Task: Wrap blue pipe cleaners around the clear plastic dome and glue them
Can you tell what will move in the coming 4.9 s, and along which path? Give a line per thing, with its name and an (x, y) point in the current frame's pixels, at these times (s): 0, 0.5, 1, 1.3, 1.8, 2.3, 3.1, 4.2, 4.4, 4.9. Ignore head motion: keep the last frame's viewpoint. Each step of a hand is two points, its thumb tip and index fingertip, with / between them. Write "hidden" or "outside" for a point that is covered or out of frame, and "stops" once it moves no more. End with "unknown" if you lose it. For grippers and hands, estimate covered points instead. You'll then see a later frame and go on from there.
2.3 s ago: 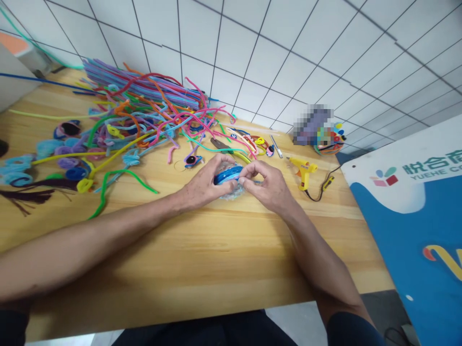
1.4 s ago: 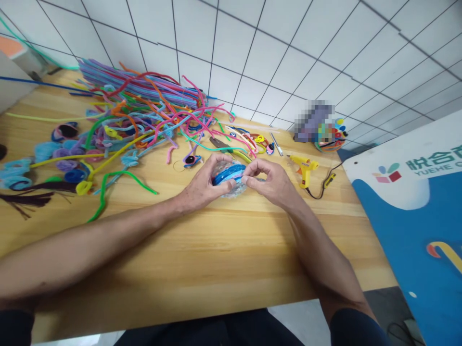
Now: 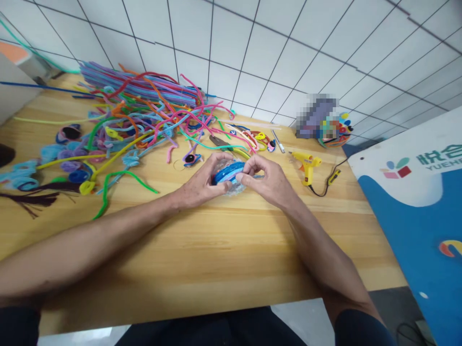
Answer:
yellow hot glue gun: (308, 164) (308, 164) (308, 164) (308, 164) (308, 164) (308, 164) (308, 164) (308, 165) (306, 165) (312, 156)
left hand: (234, 185)/(233, 160) (236, 182)/(233, 160) (236, 182)/(232, 160) (236, 181)/(232, 159) (236, 181)/(233, 160) (235, 177)/(231, 160) (234, 174)/(231, 160) (233, 174)/(229, 156) (233, 173)/(230, 155) (231, 170)/(229, 154)
right hand: (238, 175)/(244, 175) (236, 176)/(243, 175) (239, 176)/(245, 174) (239, 175)/(244, 175) (240, 175)/(245, 177) (245, 178)/(245, 178) (241, 176)/(244, 177) (304, 163)/(302, 170) (306, 174)/(311, 177) (299, 165)/(300, 164)

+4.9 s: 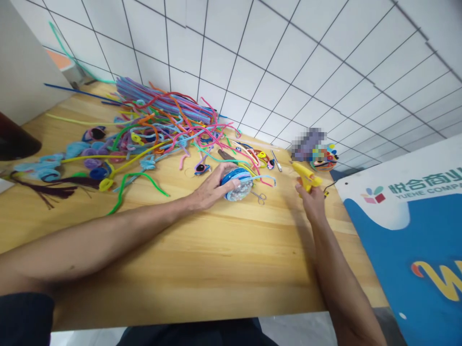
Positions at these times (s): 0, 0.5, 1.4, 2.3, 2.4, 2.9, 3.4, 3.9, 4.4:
yellow hot glue gun: (307, 177) (275, 201) (265, 205) (268, 205) (269, 207) (267, 205) stops
right hand: (295, 184)/(295, 183) (272, 205)/(269, 194) (266, 207)/(263, 197) stops

